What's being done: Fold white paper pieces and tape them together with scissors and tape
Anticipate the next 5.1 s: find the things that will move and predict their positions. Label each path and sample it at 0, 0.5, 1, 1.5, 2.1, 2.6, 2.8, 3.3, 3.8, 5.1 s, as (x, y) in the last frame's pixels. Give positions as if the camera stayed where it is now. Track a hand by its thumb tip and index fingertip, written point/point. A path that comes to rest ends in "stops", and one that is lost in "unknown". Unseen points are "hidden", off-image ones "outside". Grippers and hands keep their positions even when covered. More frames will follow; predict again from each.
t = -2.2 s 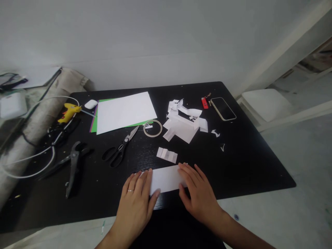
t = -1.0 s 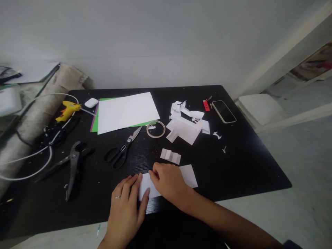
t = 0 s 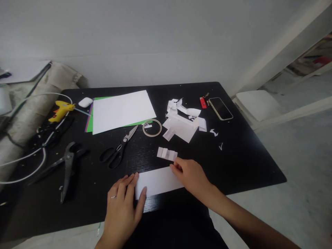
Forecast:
left hand: (142, 188)/(139, 174) (142, 188)/(138, 174) (142, 189)/(138, 174) (143, 177)/(142, 176) (169, 163)/(164, 173) (166, 163)/(160, 175) (163, 164)/(157, 176) (157, 164)/(150, 179) (150, 166)/(142, 181) (138, 168)/(128, 185)
right hand: (173, 165)/(176, 173) (183, 162)/(189, 171) (188, 160)/(195, 169) (176, 167)/(180, 173) (175, 174)/(173, 167) stops

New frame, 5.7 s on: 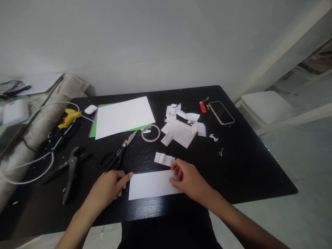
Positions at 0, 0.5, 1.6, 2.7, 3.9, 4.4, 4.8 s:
left hand: (133, 173)/(122, 189) (132, 173)/(121, 190) (133, 174)/(123, 188) (133, 174)/(122, 188) (133, 173)/(122, 188) (125, 170)/(119, 185) (126, 178)/(124, 184)
right hand: (173, 180)/(172, 174) (173, 181)/(172, 174) (173, 180)/(171, 175) (173, 174)/(170, 176) (172, 198)/(168, 178) (172, 196)/(168, 176) (172, 193)/(168, 176)

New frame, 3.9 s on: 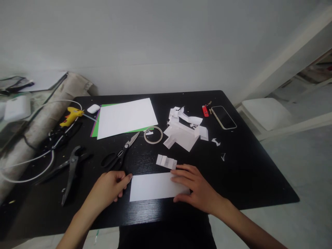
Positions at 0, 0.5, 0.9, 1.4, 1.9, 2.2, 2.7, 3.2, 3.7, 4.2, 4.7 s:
white paper sheet creased in half: (160, 186) (159, 186) (160, 186) (160, 186) (163, 187) (163, 187) (158, 187) (156, 189) (154, 186) (154, 182) (158, 176)
left hand: (135, 175)/(123, 190) (127, 172)/(119, 187) (127, 180)/(125, 186) (128, 184)/(129, 178) (131, 186)/(135, 172) (131, 182)/(135, 169) (132, 185)/(136, 171) (134, 184)/(138, 173) (136, 174)/(134, 178) (134, 171)/(132, 176) (136, 170)/(129, 167)
right hand: (173, 202)/(169, 182) (174, 200)/(170, 179) (174, 197)/(170, 179) (174, 192)/(171, 176) (179, 188)/(178, 176) (175, 189)/(176, 175) (171, 184)/(171, 172) (169, 193)/(170, 175) (180, 211)/(169, 170) (175, 171)/(175, 175) (181, 168)/(177, 165)

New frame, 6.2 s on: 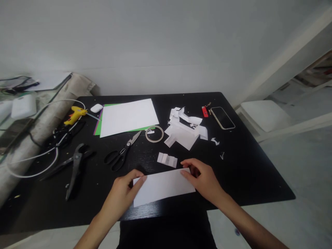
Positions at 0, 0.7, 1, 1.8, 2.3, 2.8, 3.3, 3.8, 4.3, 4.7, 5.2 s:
left hand: (145, 176)/(144, 182) (144, 176)/(145, 171) (152, 190)/(160, 176) (153, 192)/(160, 174) (155, 190)/(162, 175) (154, 191)/(163, 173) (156, 189)/(160, 173) (157, 189)/(160, 173) (159, 187)/(159, 173) (160, 185)/(162, 175) (173, 172)/(171, 181)
right hand: (182, 170)/(181, 166) (166, 197)/(153, 187) (167, 198)/(154, 182) (174, 199)/(168, 178) (174, 198)/(168, 178) (171, 191)/(161, 180) (169, 172)/(170, 178) (182, 169)/(185, 178) (191, 168)/(195, 177) (189, 168)/(192, 174) (181, 174)/(177, 175)

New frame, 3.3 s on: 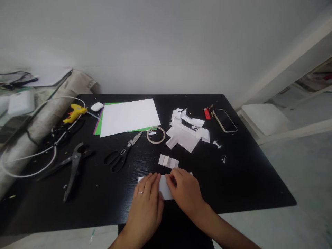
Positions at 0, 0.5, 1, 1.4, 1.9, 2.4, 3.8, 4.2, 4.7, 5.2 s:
left hand: (157, 191)/(161, 176) (158, 191)/(161, 175) (160, 190)/(160, 175) (161, 187)/(163, 177) (174, 175)/(171, 183) (166, 173)/(162, 184) (134, 178)/(128, 193) (138, 178)/(133, 186) (142, 188)/(142, 179) (142, 189)/(145, 181)
right hand: (170, 174)/(171, 181) (183, 172)/(187, 181) (193, 170)/(197, 180) (191, 171)/(193, 177) (182, 177)/(179, 178) (182, 179)/(180, 177) (181, 179)/(180, 179) (179, 189)/(176, 173) (178, 190)/(179, 181) (185, 188)/(180, 181)

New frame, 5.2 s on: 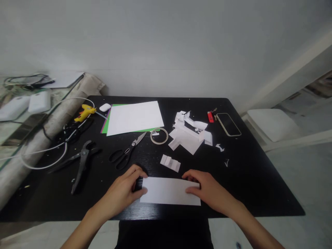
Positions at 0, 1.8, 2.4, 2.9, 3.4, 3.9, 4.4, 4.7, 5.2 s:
white paper sheet creased in half: (170, 191) hidden (165, 167) (167, 168) (166, 187) (168, 160) (164, 143) (165, 143) (169, 166)
small pleated white paper piece: (170, 163) (173, 155) hidden hidden hidden hidden hidden hidden (171, 147)
right hand: (186, 189)/(182, 182) (170, 158)/(166, 151) (171, 150)/(170, 146) (172, 154)/(171, 149) (169, 160)/(167, 156) (181, 146)/(172, 150) (176, 145)/(176, 141) (178, 143)/(179, 141) (187, 146)/(173, 154)

